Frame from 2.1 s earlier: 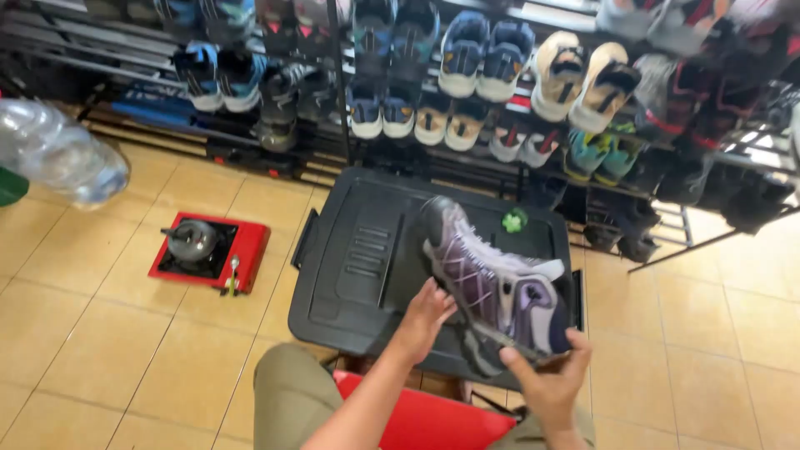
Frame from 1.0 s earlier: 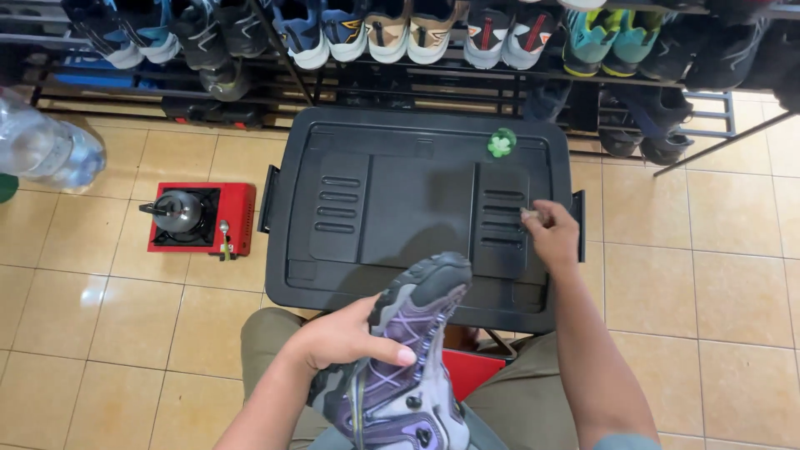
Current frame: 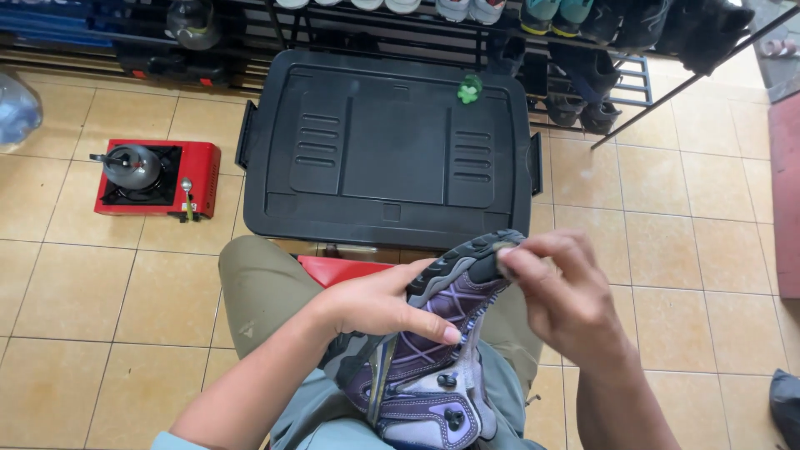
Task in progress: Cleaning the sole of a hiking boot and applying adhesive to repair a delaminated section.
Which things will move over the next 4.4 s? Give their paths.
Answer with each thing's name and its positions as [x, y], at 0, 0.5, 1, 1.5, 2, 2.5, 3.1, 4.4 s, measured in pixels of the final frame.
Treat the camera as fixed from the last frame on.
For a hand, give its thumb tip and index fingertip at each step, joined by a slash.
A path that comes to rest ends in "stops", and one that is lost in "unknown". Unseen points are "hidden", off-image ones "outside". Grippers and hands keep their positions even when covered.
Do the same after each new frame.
purple hiking boot: [425, 347] [421, 380] [416, 392] [414, 379] [417, 401] [421, 417] [417, 418] [411, 382]
small crumpled beige cloth: [506, 262] [549, 281] [504, 301] [507, 282] [442, 316] [441, 321] [440, 326] [477, 301]
left hand: [474, 346]/[466, 271] [446, 377]/[468, 305] [464, 401]/[464, 313] [453, 383]/[453, 310] [459, 395]/[457, 324] [462, 397]/[462, 333] [463, 395]/[459, 330] [448, 377]/[453, 309]
right hand: [519, 266]/[503, 256] [565, 291]/[571, 273] [520, 303]/[500, 296] [508, 283]/[498, 272] [436, 320]/[440, 311] [440, 339]/[439, 333] [435, 325]/[435, 318] [477, 299]/[464, 290]

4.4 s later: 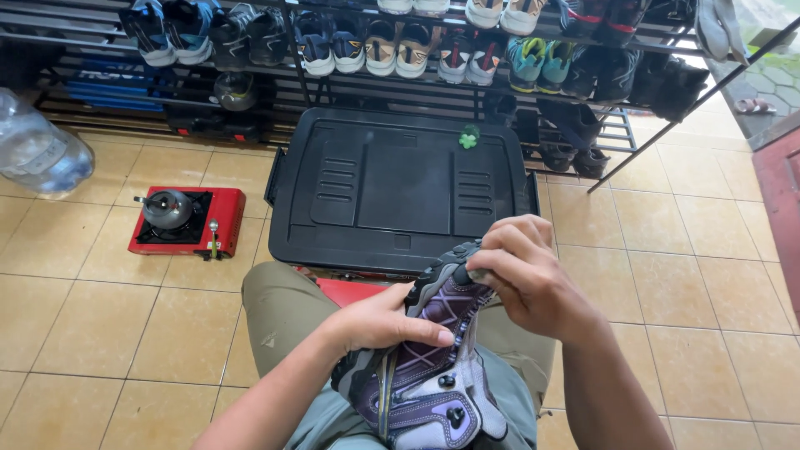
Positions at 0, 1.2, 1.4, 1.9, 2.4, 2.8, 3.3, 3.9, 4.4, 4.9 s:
purple hiking boot: [422, 356] [421, 352] [424, 352] [421, 328] [418, 335] [426, 334] [409, 324] [399, 336] [398, 329] [371, 318]
small crumpled beige cloth: [478, 274] [485, 250] [456, 271] [498, 246] [461, 248] [490, 241] [476, 268] [437, 235] [436, 221] [426, 283]
left hand: [455, 343]/[458, 297] [463, 340]/[443, 302] [454, 337]/[438, 299] [420, 322]/[445, 280] [421, 325]/[446, 284] [421, 330]/[448, 284] [391, 300]/[429, 264] [411, 313]/[432, 280] [403, 308]/[432, 282] [370, 294]/[412, 289]
right hand: [477, 272]/[466, 266] [479, 253]/[486, 250] [457, 277]/[456, 269] [496, 254]/[494, 239] [464, 247]/[457, 243] [483, 241]/[481, 228] [469, 270]/[470, 262] [433, 238]/[436, 230] [431, 225]/[433, 220] [420, 284]/[423, 273]

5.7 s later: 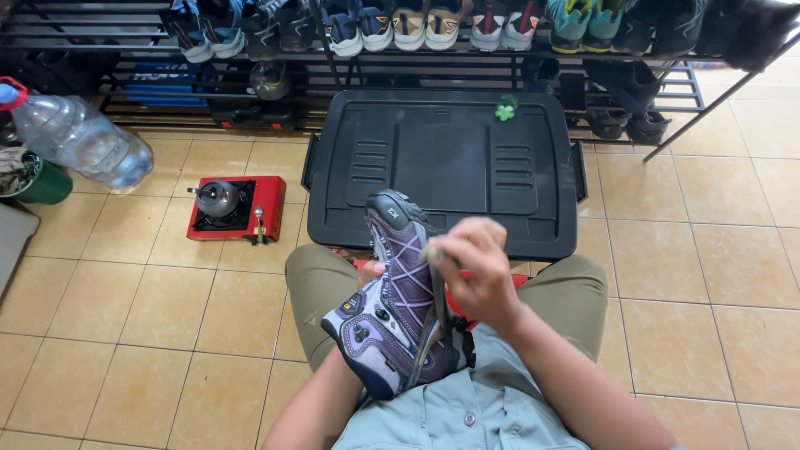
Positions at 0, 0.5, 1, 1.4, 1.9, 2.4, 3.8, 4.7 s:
purple hiking boot: [396, 304] [398, 300] [397, 298] [386, 297] [373, 287] [369, 293] [372, 289] [413, 236]
small crumpled beige cloth: [434, 254] [443, 255] [428, 219] [442, 255] [456, 312] [465, 317] [469, 278] hidden
left hand: [374, 281]/[403, 275] [372, 277]/[401, 268] [366, 269]/[393, 257] [357, 274]/[382, 260] [365, 267]/[388, 253] [367, 257]/[390, 243] [370, 238]/[388, 221] [368, 241]/[375, 200]
right hand: [431, 252]/[432, 245] [439, 253]/[441, 245] [429, 224]/[429, 220] [441, 262]/[440, 248] [455, 313]/[452, 300] [470, 315]/[462, 305] [465, 282]/[464, 273] [491, 273]/[496, 265]

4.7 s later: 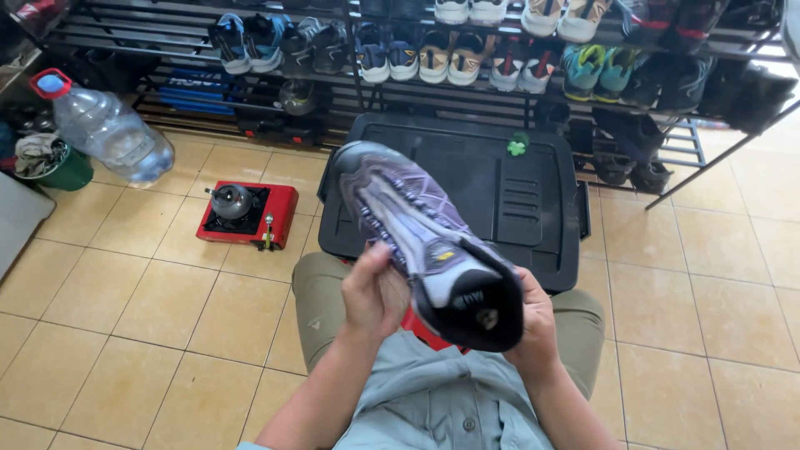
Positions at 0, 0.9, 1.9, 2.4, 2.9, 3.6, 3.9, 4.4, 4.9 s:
purple hiking boot: [428, 244] [389, 205] [414, 211] [435, 220] [442, 229] [438, 239] [464, 264] [487, 295] [496, 308]
small crumpled beige cloth: hidden [472, 287] [498, 281] [454, 290] [445, 290] [442, 322] [481, 293] [493, 203] [503, 206]
left hand: [387, 243]/[396, 206] [388, 227]/[401, 214] [434, 247]/[402, 202] [449, 249]/[415, 223] [458, 258]/[422, 232] [440, 253]/[420, 231] [464, 279]/[464, 251] [491, 309]/[470, 271] [493, 322]/[478, 276]
right hand: [497, 287]/[503, 281] [467, 291]/[471, 281] [496, 285]/[492, 277] [451, 290]/[450, 281] [444, 292]/[446, 288] [445, 325]/[441, 314] [489, 305]/[486, 275] [495, 205]/[502, 196] [505, 205]/[506, 203]

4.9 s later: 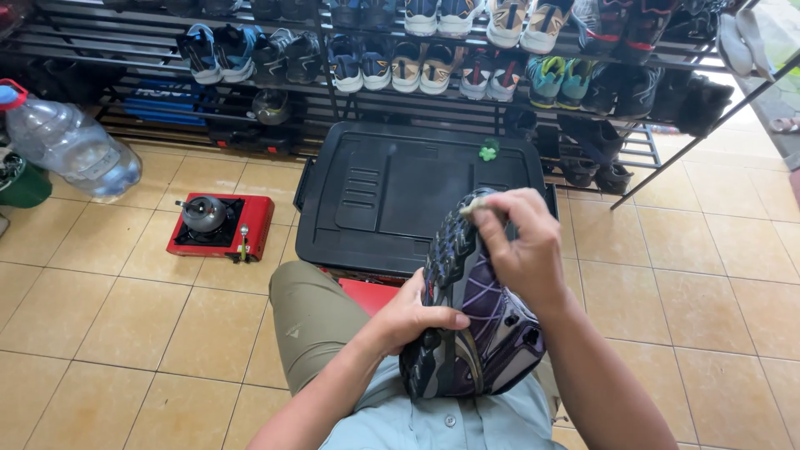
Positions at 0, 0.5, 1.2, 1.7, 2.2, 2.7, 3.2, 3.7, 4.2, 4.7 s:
purple hiking boot: [472, 306] [466, 309] [474, 309] [479, 319] [480, 321] [464, 294] [446, 249] [481, 235] [514, 198] [512, 192]
small crumpled beige cloth: [474, 207] [464, 230] [542, 172] [496, 227] [523, 214] [552, 200] [495, 276] [485, 236] [498, 221] [492, 217]
left hand: [470, 320]/[454, 277] [464, 321]/[452, 280] [463, 337]/[464, 276] [462, 346]/[470, 277] [461, 349]/[470, 277] [440, 320]/[452, 264] [422, 251]/[444, 257] [430, 242]/[427, 264] [379, 281]/[383, 272] [391, 261]/[383, 278]
right hand: [476, 207]/[477, 205] [461, 236]/[465, 229] [544, 174]/[543, 171] [503, 229]/[499, 225] [528, 222]/[529, 213] [557, 205]/[555, 195] [504, 280]/[501, 274] [488, 238]/[488, 237] [502, 218]/[500, 218] [496, 214]/[495, 215]

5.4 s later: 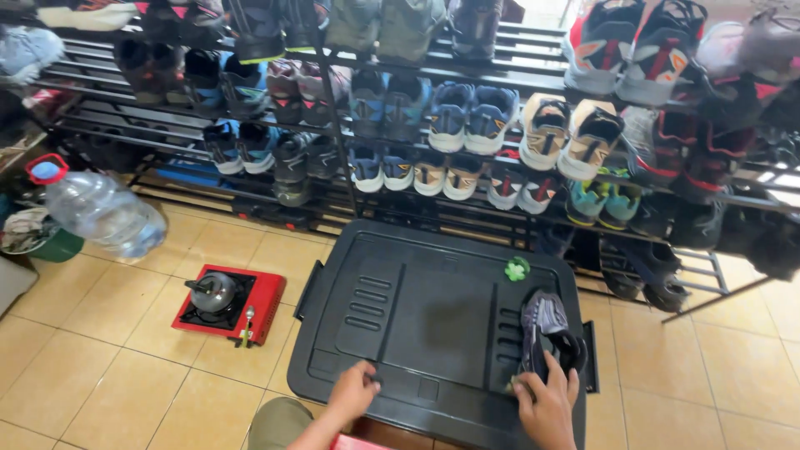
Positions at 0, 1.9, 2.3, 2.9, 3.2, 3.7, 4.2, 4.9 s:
purple hiking boot: [475, 27] [480, 4] [464, 55] [390, 375] [414, 417] [417, 422] outside outside
small crumpled beige cloth: [514, 385] hidden [507, 379] [484, 444] [467, 429] [472, 437] outside outside
left hand: [378, 386]/[374, 374] [486, 25]/[447, 9] [456, 103]/[426, 77] [383, 423]/[349, 395] outside/[380, 447] [421, 395]/[420, 389] outside outside

